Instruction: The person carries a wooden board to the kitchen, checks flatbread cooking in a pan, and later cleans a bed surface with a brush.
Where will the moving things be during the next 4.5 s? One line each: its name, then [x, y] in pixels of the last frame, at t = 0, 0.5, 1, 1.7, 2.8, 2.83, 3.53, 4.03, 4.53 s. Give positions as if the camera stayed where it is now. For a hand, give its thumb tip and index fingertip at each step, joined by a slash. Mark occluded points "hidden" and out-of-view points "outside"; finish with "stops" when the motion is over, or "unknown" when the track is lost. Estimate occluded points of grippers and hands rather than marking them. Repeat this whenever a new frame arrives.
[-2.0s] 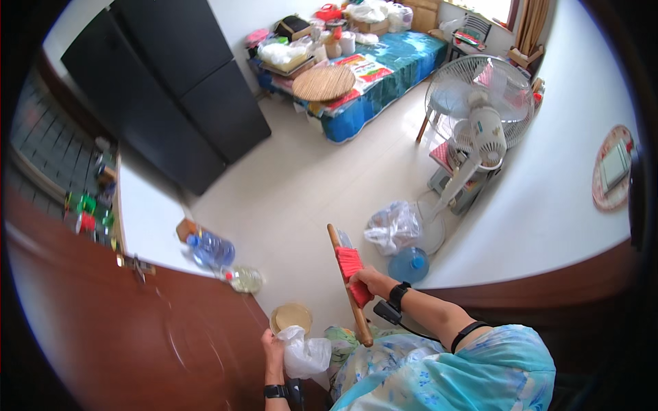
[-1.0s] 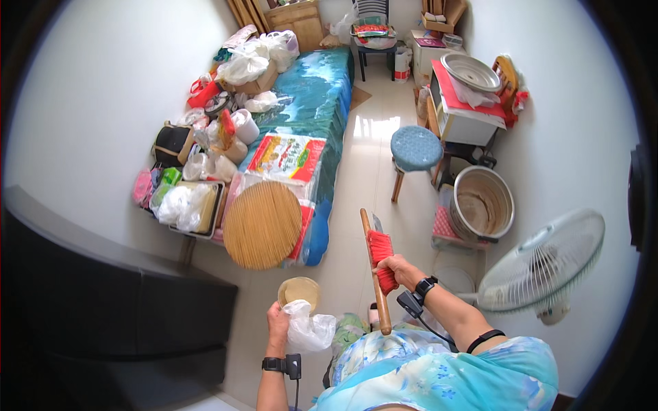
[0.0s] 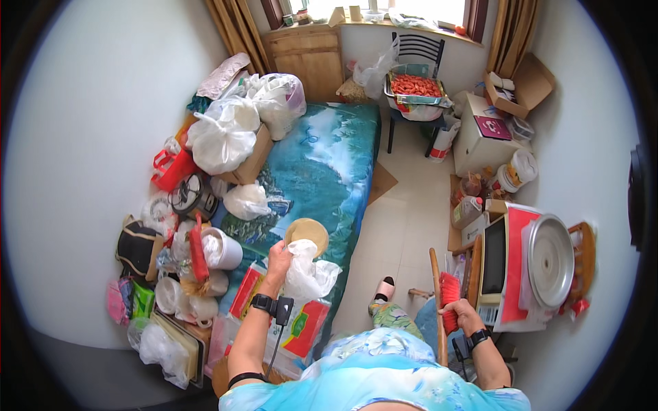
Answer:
wooden rolling pin: [439, 306] [449, 220] [449, 171] [425, 155] [486, 162] [488, 163] [535, 143] [548, 176] [548, 191]
red hand brush: [449, 300] [458, 206] [452, 152] [425, 129] [505, 161] [507, 162] [510, 177] [502, 190] [498, 195]
steel cleaver: [440, 270] [448, 177] [443, 132] [418, 114] hidden hidden [525, 180] [516, 193] [511, 200]
white plastic bag: [311, 273] [305, 159] [282, 103] [325, 134] [489, 129] [492, 129] [531, 132] [544, 167] [546, 183]
small tan bowl: [306, 236] [297, 131] [270, 89] hidden hidden hidden hidden hidden hidden
left hand: [295, 246]/[298, 242] [289, 141]/[291, 142] [267, 96]/[269, 98] [320, 121]/[321, 121] [494, 149]/[501, 147] [496, 148]/[503, 147] [540, 138]/[546, 136] [552, 171]/[558, 169] [554, 186]/[559, 189]
right hand: [443, 310]/[445, 302] [454, 217]/[453, 211] [448, 158]/[448, 157] [420, 132]/[422, 133] [499, 154]/[499, 157] [501, 155]/[501, 157] [505, 170]/[506, 175] [496, 181]/[497, 188] [494, 188]/[493, 195]

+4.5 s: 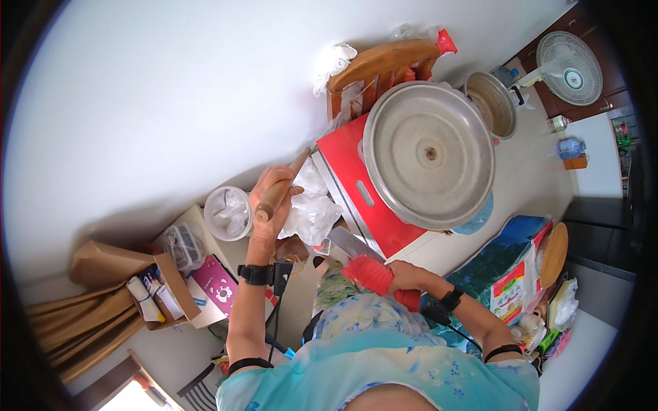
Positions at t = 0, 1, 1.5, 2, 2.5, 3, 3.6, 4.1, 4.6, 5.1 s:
wooden rolling pin: [285, 182] [323, 134] [325, 130] [325, 130] [325, 130] [325, 130] [325, 130] [325, 130] [325, 130] hidden
red hand brush: [378, 279] [380, 272] [328, 248] [279, 284] [312, 192] [305, 160] [301, 158] [306, 170] hidden hidden
steel cleaver: [353, 247] [352, 244] [303, 214] [277, 255] [281, 281] [295, 290] [290, 277] [304, 243] [423, 240] [491, 238]
white plastic bag: [309, 216] [310, 187] [306, 289] [300, 314] [306, 331] [320, 336] [316, 330] [311, 318] [380, 316] [367, 223]
left hand: [289, 184]/[295, 176] [302, 149]/[302, 146] [306, 252]/[310, 250] [281, 281]/[286, 268] [291, 298]/[300, 303] [307, 306]/[315, 308] [303, 297]/[310, 299] [314, 272]/[322, 276] [410, 273]/[412, 271] [360, 186]/[362, 184]
right hand: [388, 297]/[382, 283] [389, 296]/[381, 281] [339, 275]/[334, 261] [309, 300]/[302, 288] [318, 186]/[322, 187] [318, 161]/[321, 154] [304, 174]/[307, 159] [348, 278]/[346, 268] [429, 266]/[425, 258] [492, 252]/[493, 252]

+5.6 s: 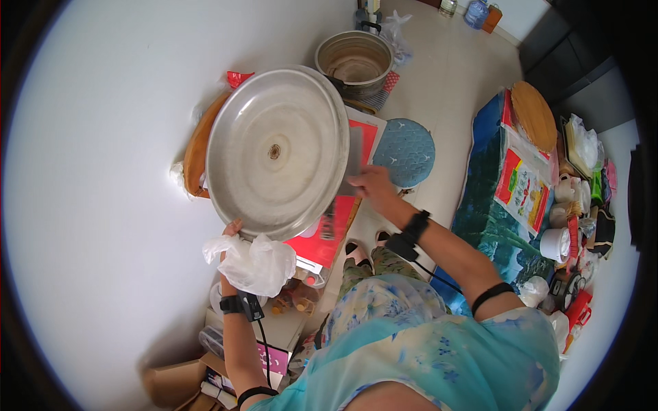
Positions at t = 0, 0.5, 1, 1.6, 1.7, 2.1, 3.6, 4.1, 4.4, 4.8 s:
white plastic bag: [255, 264] [269, 263] [278, 256] [282, 192] [282, 188] [272, 171] [266, 183] [266, 183] hidden hidden
large dull aluminium lid: [276, 152] [285, 166] [287, 164] [283, 156] [283, 156] [283, 156] [283, 156] [283, 156] [283, 156] hidden
left hand: [242, 233]/[246, 222] [248, 236]/[252, 229] [251, 220]/[254, 227] [238, 178]/[246, 178] [243, 181]/[244, 180] [283, 194]/[252, 166] [373, 171]/[374, 161] [427, 165]/[424, 158] [435, 117]/[430, 114] [435, 70]/[432, 69]
right hand: [352, 177]/[356, 178] [343, 181]/[343, 186] [357, 181]/[360, 194] [355, 207]/[361, 220] [360, 206]/[366, 219] [348, 201]/[353, 212] [458, 183]/[457, 193] [524, 165]/[520, 164] [523, 154]/[513, 166] [519, 157]/[508, 164]

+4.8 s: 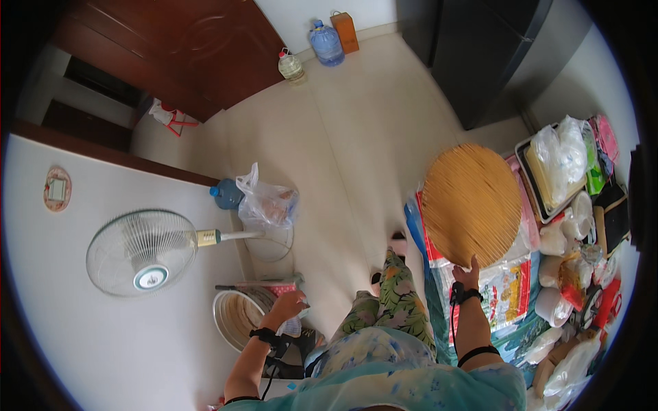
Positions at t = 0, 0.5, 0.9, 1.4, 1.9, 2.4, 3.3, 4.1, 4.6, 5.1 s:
round wooden slatted board: [471, 206] [483, 207] [469, 186] [477, 184] [454, 125] [296, 78] [160, 101] [115, 148] [103, 201] [97, 243]
left hand: [306, 306]/[304, 299] [310, 233]/[308, 227] [297, 228]/[294, 224] [301, 211]/[299, 207] [312, 170]/[310, 167] [267, 143]/[266, 150] [185, 134]/[186, 141] [154, 178]/[157, 183] [132, 208]/[138, 208] [125, 246]/[130, 242]
right hand: [475, 257]/[466, 262] [477, 280]/[479, 285] [468, 241]/[459, 255] [473, 253]/[458, 256] [485, 190]/[484, 190] [346, 87]/[348, 88] [175, 93]/[178, 92] [128, 142]/[129, 140] [106, 192]/[108, 191] [97, 236]/[98, 235]

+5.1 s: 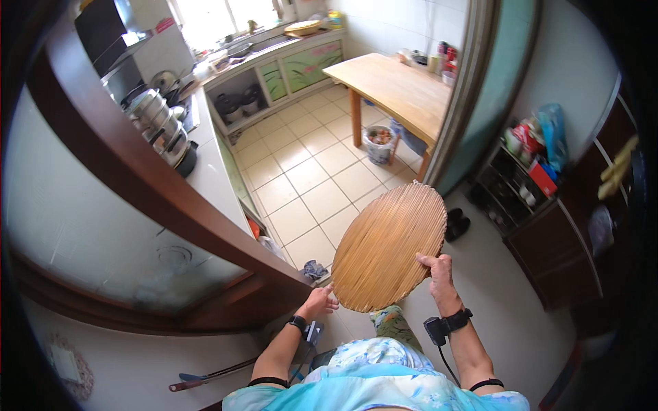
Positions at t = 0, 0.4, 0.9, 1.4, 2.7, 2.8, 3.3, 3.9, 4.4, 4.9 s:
round wooden slatted board: [389, 248] [375, 177] [336, 142] [293, 120] [346, 55] [346, 55] hidden hidden hidden hidden
steel pan lid with red knob: hidden [169, 121] [169, 121] [169, 121] [169, 121] [169, 121] [166, 130] [168, 105] [210, 106] [275, 134]
left hand: [332, 284]/[335, 294] [322, 230]/[330, 237] [302, 180]/[305, 179] [271, 157]/[271, 157] [173, 118]/[171, 119] [168, 119]/[166, 120] [156, 128]/[150, 131] [162, 105]/[155, 106] [215, 101]/[206, 102] [279, 127]/[274, 131]
right hand: [421, 256]/[420, 259] [411, 180]/[412, 182] [378, 137]/[375, 137] [335, 113]/[332, 113] [351, 86]/[351, 87] [327, 86]/[327, 87] [276, 88]/[276, 88] [253, 94]/[254, 92] [221, 102]/[225, 101] [174, 101]/[177, 101]

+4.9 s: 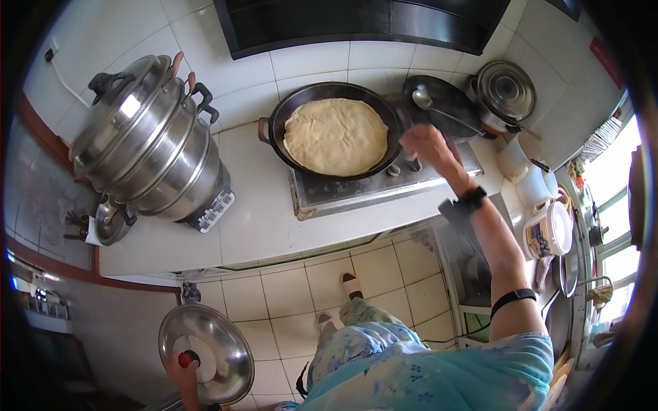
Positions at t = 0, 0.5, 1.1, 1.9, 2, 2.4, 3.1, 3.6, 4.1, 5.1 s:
steel pan lid with red knob: [207, 354] [215, 360] [224, 360] [226, 358] [225, 357] [221, 356] [220, 337] [263, 246] [335, 135] [343, 131]
round flatbread: [335, 137] [335, 137] [336, 142] [327, 106] [314, 91] [333, 136] [343, 137] [343, 137] [343, 137] hidden
left hand: [193, 364]/[180, 355] [204, 372]/[186, 368] [215, 373]/[197, 368] [216, 373]/[201, 366] [214, 371]/[200, 364] [209, 369]/[196, 363] [205, 356]/[191, 348] [230, 270]/[214, 247] [322, 114]/[316, 97] [340, 113]/[335, 99]
right hand: [404, 139]/[408, 147] [339, 117]/[339, 104] [341, 122]/[343, 109] [344, 70]/[344, 70] [347, 80]/[348, 78] [370, 137]/[368, 127] [358, 153]/[364, 154] [382, 249]/[388, 247] [420, 248]/[424, 248] [425, 246]/[428, 249]

